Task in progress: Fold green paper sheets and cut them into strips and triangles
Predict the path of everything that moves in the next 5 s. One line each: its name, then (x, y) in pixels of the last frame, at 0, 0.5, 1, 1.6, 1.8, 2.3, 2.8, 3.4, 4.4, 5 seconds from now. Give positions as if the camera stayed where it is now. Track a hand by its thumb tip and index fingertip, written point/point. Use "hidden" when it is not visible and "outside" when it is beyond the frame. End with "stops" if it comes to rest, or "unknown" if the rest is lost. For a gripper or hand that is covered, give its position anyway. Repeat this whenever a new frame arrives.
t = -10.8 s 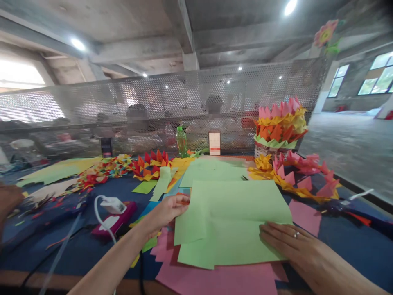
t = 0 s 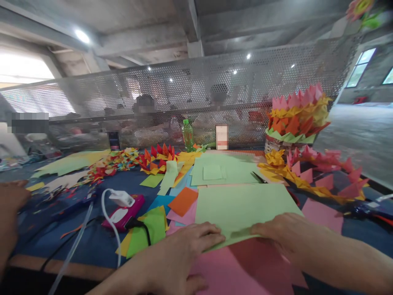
large creased light green paper sheet: (244, 211) (243, 208) (253, 215) (243, 212) (242, 213) (244, 213) (244, 213) (240, 212) (244, 214) (242, 211)
left hand: (204, 285)/(226, 238) (209, 228)/(221, 227) (207, 213)/(203, 215) (214, 215)/(213, 215) (212, 214)/(212, 215) (207, 214)/(205, 217) (204, 215)/(204, 215) (203, 214)/(202, 191) outside/(229, 230) (236, 285)/(230, 232)
right hand: (277, 241)/(260, 243) (269, 228)/(263, 238) unknown

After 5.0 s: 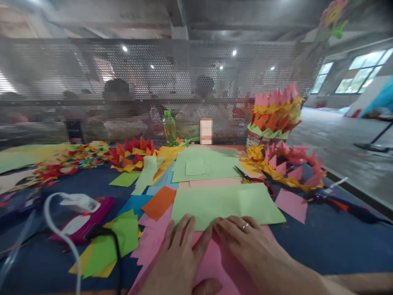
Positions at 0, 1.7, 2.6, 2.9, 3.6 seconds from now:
large creased light green paper sheet: (224, 206) (223, 208) (228, 209) (225, 209) (212, 191)
right hand: (228, 259)/(215, 229) (313, 253)/(283, 223) (265, 222)/(247, 190) (263, 214)/(257, 198) (249, 211)/(245, 205)

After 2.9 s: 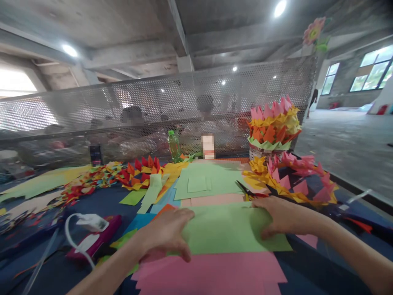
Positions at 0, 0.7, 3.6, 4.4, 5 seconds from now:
large creased light green paper sheet: (224, 229) (208, 208) (223, 206) (215, 193) (203, 178)
small light green paper rectangle: (197, 184) (197, 184) (185, 241) (182, 242) (187, 258)
left hand: (190, 257)/(193, 224) (179, 249)/(184, 230) (188, 208)/(184, 225) (180, 194)/(181, 199) (172, 189)/(174, 189)
right hand: (265, 235)/(257, 217) (248, 231)/(244, 225) (256, 180)/(253, 185) (253, 181)/(253, 188) (253, 189)/(250, 173)

